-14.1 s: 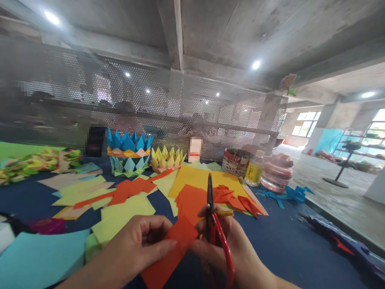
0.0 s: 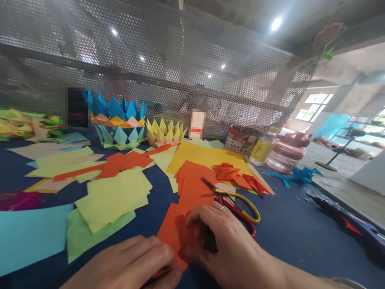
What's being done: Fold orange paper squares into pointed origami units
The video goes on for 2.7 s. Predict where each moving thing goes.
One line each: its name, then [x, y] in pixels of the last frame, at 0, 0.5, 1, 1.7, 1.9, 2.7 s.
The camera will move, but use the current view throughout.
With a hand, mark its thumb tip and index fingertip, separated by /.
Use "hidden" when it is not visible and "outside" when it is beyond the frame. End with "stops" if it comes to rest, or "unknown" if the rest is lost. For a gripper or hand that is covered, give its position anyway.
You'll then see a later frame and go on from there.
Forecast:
orange paper square: [178, 234] [179, 234] [177, 242] [174, 255] [175, 257] [176, 257]
right hand: [190, 251]/[190, 236] [187, 260]/[189, 243] [207, 238]/[197, 247] [174, 285]/outside [175, 287]/outside outside/[192, 268]

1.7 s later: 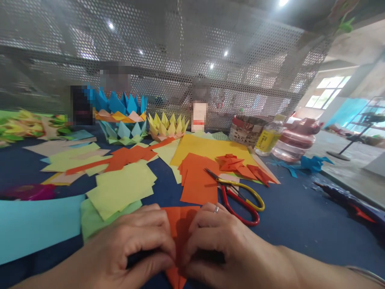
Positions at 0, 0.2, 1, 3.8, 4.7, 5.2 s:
left hand: [174, 249]/[170, 269] [176, 247]/[170, 267] [180, 266]/[177, 254] unknown
right hand: [180, 266]/[180, 280] [181, 268]/[183, 275] [182, 273]/[197, 251] [182, 260]/[193, 242] [204, 232]/[189, 219] [190, 227]/[187, 206]

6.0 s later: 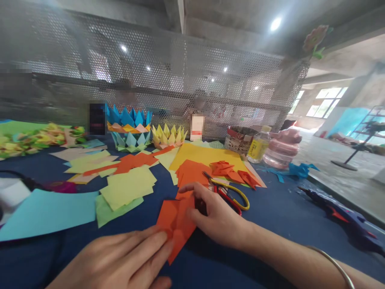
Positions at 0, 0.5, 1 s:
orange paper square: [177, 225] [175, 214] [176, 228]
left hand: [161, 273]/[169, 249] [156, 238]/[173, 228] [151, 229]/[165, 242]
right hand: [191, 213]/[178, 197] [196, 226]/[175, 216] [186, 238]/[182, 242]

